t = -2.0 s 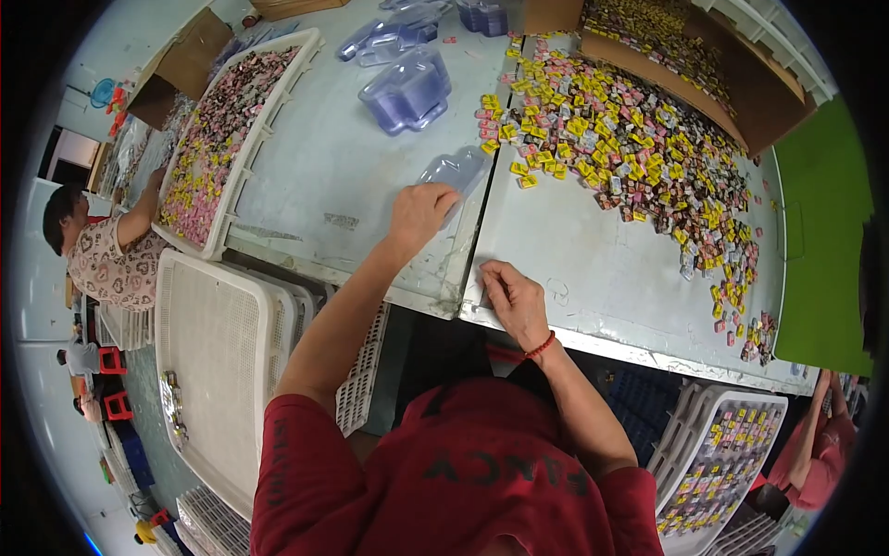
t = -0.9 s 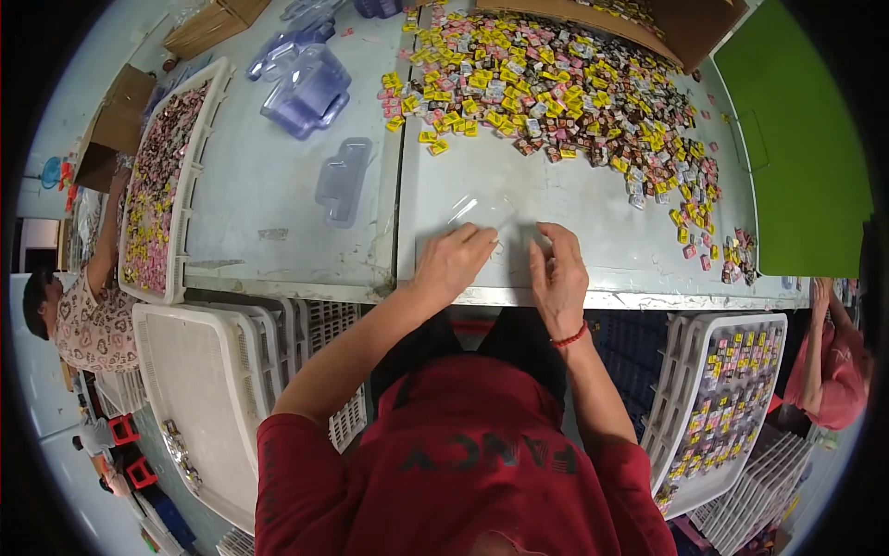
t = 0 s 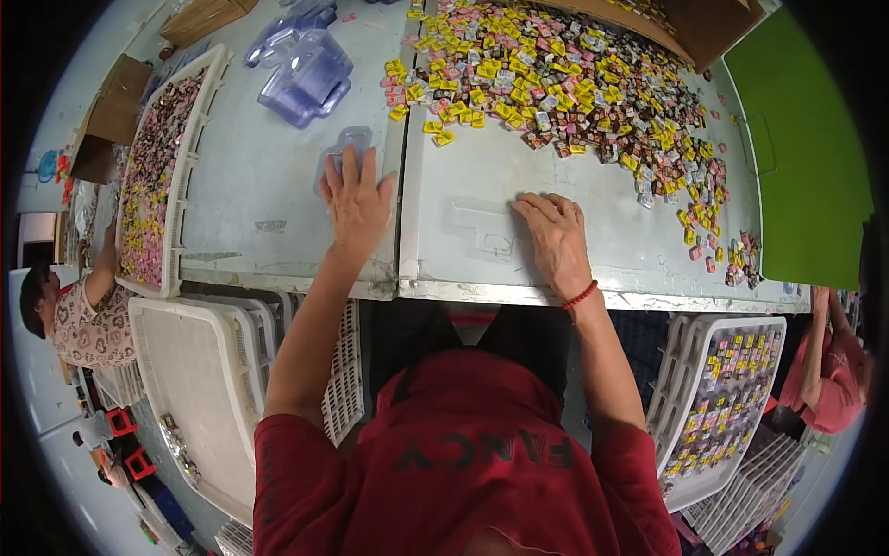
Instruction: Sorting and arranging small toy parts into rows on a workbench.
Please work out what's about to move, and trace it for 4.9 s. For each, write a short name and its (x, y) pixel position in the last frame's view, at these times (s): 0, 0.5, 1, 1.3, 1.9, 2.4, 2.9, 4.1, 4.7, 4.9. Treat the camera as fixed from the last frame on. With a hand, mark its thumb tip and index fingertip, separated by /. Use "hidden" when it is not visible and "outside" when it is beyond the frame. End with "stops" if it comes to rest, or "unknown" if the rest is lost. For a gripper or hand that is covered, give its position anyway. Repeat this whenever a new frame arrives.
clear plastic blister tray: (486, 229) (504, 228) stops
small brown toy packet: hidden hidden (534, 143) (522, 172) (519, 179) (518, 179) (518, 179) (522, 178) (524, 188) (524, 188)
small yellow toy packet: hidden hidden hidden (514, 135) (514, 135) (517, 135) (489, 146) (497, 179) stops
left hand: (388, 180)/(377, 153) (437, 200)/(438, 172) (517, 165)/(521, 138) (511, 178)/(521, 150) (499, 177)/(517, 162) (507, 172)/(511, 152) (490, 161)/(490, 145) (509, 198)/(519, 164) (443, 155)/(442, 138) (447, 155)/(448, 142)
right hand: (532, 223)/(520, 202) (565, 222)/(559, 203) (557, 157)/(558, 137) (555, 182)/(549, 163) (557, 189)/(555, 169) (540, 198)/(540, 173) (542, 184)/(544, 166) (554, 201)/(550, 175) (539, 160)/(538, 139) (505, 125)/(500, 106)

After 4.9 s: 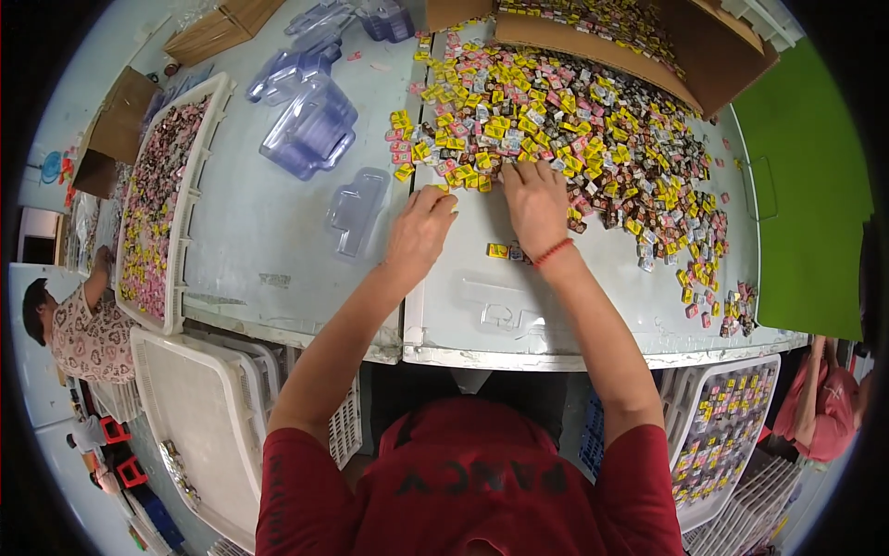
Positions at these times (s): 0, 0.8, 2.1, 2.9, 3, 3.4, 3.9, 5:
small yellow toy packet: (444, 190) (472, 194) (481, 247) (476, 246) (475, 246) (489, 247) (481, 253) (485, 242)
small black toy packet: hidden hidden (580, 257) (570, 259) (570, 259) (560, 256) stops
left hand: (451, 216)/(453, 204) (471, 202)/(474, 185) (480, 256)/(484, 238) (493, 250)/(496, 220) (488, 255)/(488, 218) (488, 264)/(496, 230) (477, 264)/(488, 234) (490, 266)/(493, 228)
right hand: (510, 186)/(506, 165) (504, 216)/(502, 205) (580, 264)/(585, 250) (572, 271)/(579, 250) (570, 271)/(579, 246) (557, 268)/(563, 239) (560, 269)/(567, 242) (553, 269)/(557, 235)

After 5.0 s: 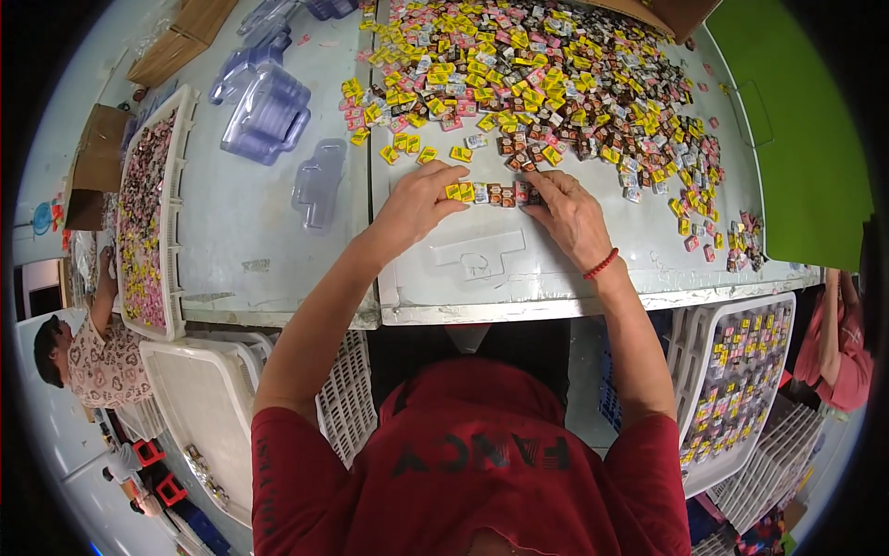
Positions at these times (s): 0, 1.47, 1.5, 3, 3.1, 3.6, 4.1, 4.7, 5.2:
small brown toy packet: (495, 195) (489, 238) (490, 236) (492, 246) stops
small brown toy packet: (507, 196) (502, 238) (503, 236) (504, 246) stops
small white toy packet: (481, 193) (475, 242) stops
small yellow toy packet: (467, 192) (462, 244) stops
small yellow toy packet: (453, 192) (450, 249) (451, 247) hidden (449, 249) stops
small pink toy packet: (521, 193) (515, 237) (516, 236) hidden hidden hidden hidden (518, 245) (518, 245)
small black toy packet: (533, 195) hidden hidden hidden hidden hidden hidden (532, 245) (532, 245)
small brown toy packet: hidden hidden hidden hidden hidden hidden hidden (525, 164) (528, 183)
left hand: (462, 215)/(460, 177) (467, 257)/(461, 235) (467, 255)/(461, 233) (454, 258)/(450, 241) (453, 258)/(448, 241) (447, 257)/(447, 244) (474, 266)/(476, 222) (504, 177)/(511, 161) (507, 191)/(508, 175)
right hand: (530, 209)/(528, 173) (523, 246)/(522, 226) (523, 247)/(522, 226) (497, 288)/(515, 233) unknown

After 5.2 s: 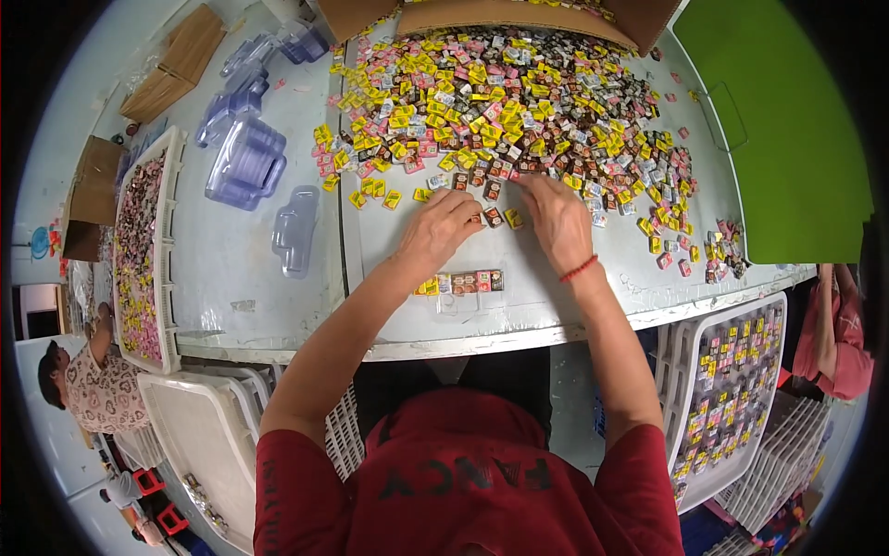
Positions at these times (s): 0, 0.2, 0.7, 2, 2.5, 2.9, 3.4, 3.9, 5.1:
small yellow toy packet: (513, 218) (513, 218) (513, 216) (458, 295) (467, 298) (466, 296) (466, 296) (466, 296) (458, 300)
small brown toy packet: (493, 217) (493, 217) (500, 227) hidden hidden hidden hidden hidden (443, 302)
small pink toy packet: (517, 177) (518, 174) (532, 223) (481, 296) (479, 296) (478, 295) (476, 294) (476, 294) (472, 301)
left hand: (474, 226)/(474, 211) (475, 232)/(474, 217) (499, 234)/(497, 216) (456, 310)/(457, 298) (458, 310)/(464, 298) (460, 330)/(463, 298) (464, 331)/(462, 292) (463, 324)/(455, 286) (459, 317)/(446, 264)
right hand: (524, 197)/(521, 183) (523, 183)/(522, 172) (535, 234)/(542, 226) (491, 302)/(487, 288) (484, 311)/(478, 296) (484, 314)/(477, 295) (486, 314)/(485, 294) (480, 300)/(483, 284) (522, 279)/(525, 260)

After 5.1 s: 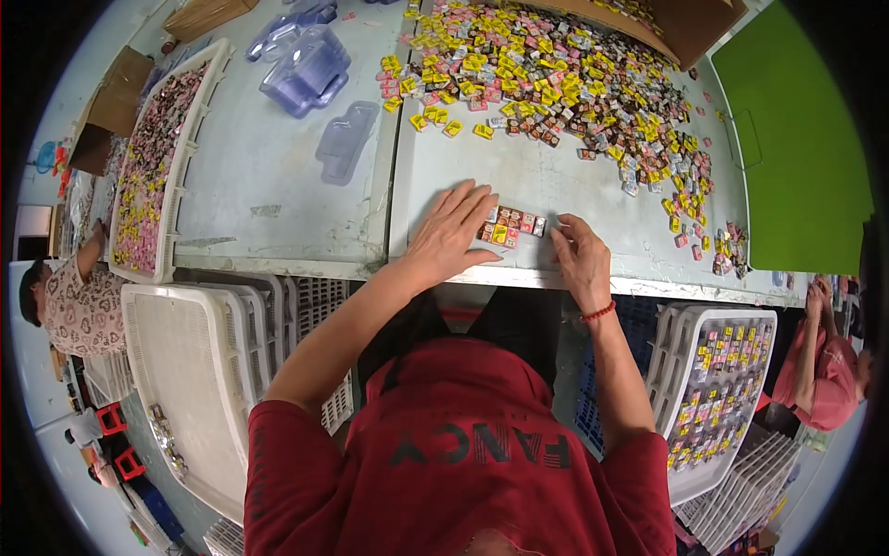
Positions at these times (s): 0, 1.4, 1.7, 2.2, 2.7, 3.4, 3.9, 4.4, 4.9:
clear plastic blister tray: (503, 224) (277, 193) (268, 191) stops
clear plastic blister tray: hidden hidden hidden (359, 129) (336, 117) (496, 220) stops
small brown toy packet: (504, 215) (275, 186) stops
small brown toy packet: (515, 218) (283, 184) (274, 184) stops
small pink toy packet: (526, 222) (291, 184) (281, 182) stops
small black toy packet: (539, 227) (301, 182) (289, 181) stops
small yellow toy packet: (499, 234) (272, 202) (265, 202) stops
small brown toy packet: (488, 231) (261, 204) stops
small pink toy packet: (511, 238) (282, 201) (273, 200) stops
small white toy packet: hidden hidden hidden hidden hidden (493, 124) (496, 132) (499, 140) (502, 145)
left hand: (491, 256)/(492, 200) (280, 169)/(278, 164) (373, 150)/(358, 150) (365, 150)/(357, 150) (343, 126)/(336, 132) (490, 220)/(484, 191) (451, 141)/(453, 121) (427, 144)/(436, 118) (446, 145)/(451, 123)
right hand: (556, 231)/(561, 215) (409, 219)/(412, 211) (410, 221)/(411, 213) (414, 236)/(412, 228) (413, 235)/(412, 228) (524, 219)/(524, 210) (504, 140)/(500, 124) (512, 152)/(508, 134) (506, 156)/(507, 135)

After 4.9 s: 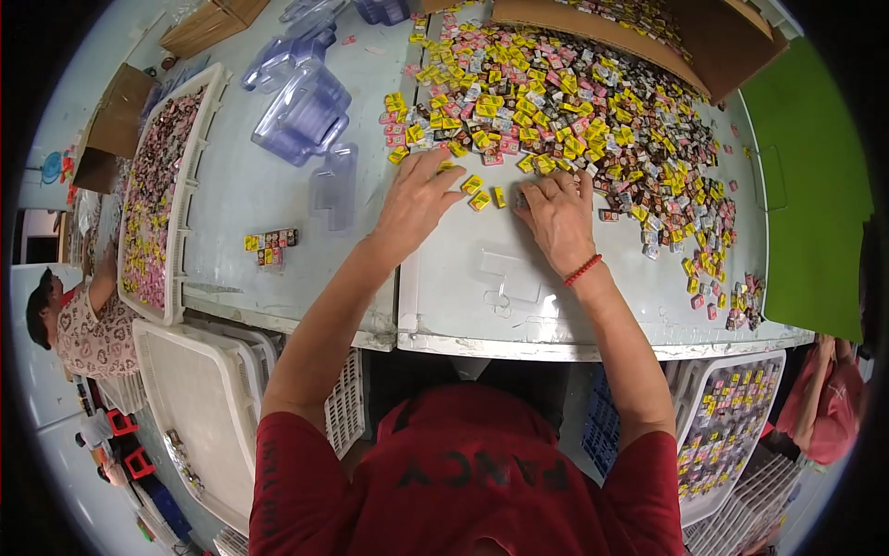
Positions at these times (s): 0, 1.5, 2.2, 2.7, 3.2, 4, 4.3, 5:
small yellow toy packet: (499, 197) (488, 209) (492, 228) (513, 205) (518, 215) hidden hidden hidden
left hand: (458, 199)/(463, 174) (482, 218)/(491, 195) (481, 224)/(495, 213) (509, 222)/(517, 193) (517, 228)/(524, 202) (438, 154)/(434, 145) (448, 156)/(446, 153) (480, 207)/(483, 196)
right hand: (522, 209)/(524, 187) (571, 201)/(568, 181) (556, 198)/(540, 177) (563, 220)/(564, 208) (540, 229)/(542, 209) (503, 169)/(498, 155) (496, 164)/(489, 147) (504, 165)/(503, 148)

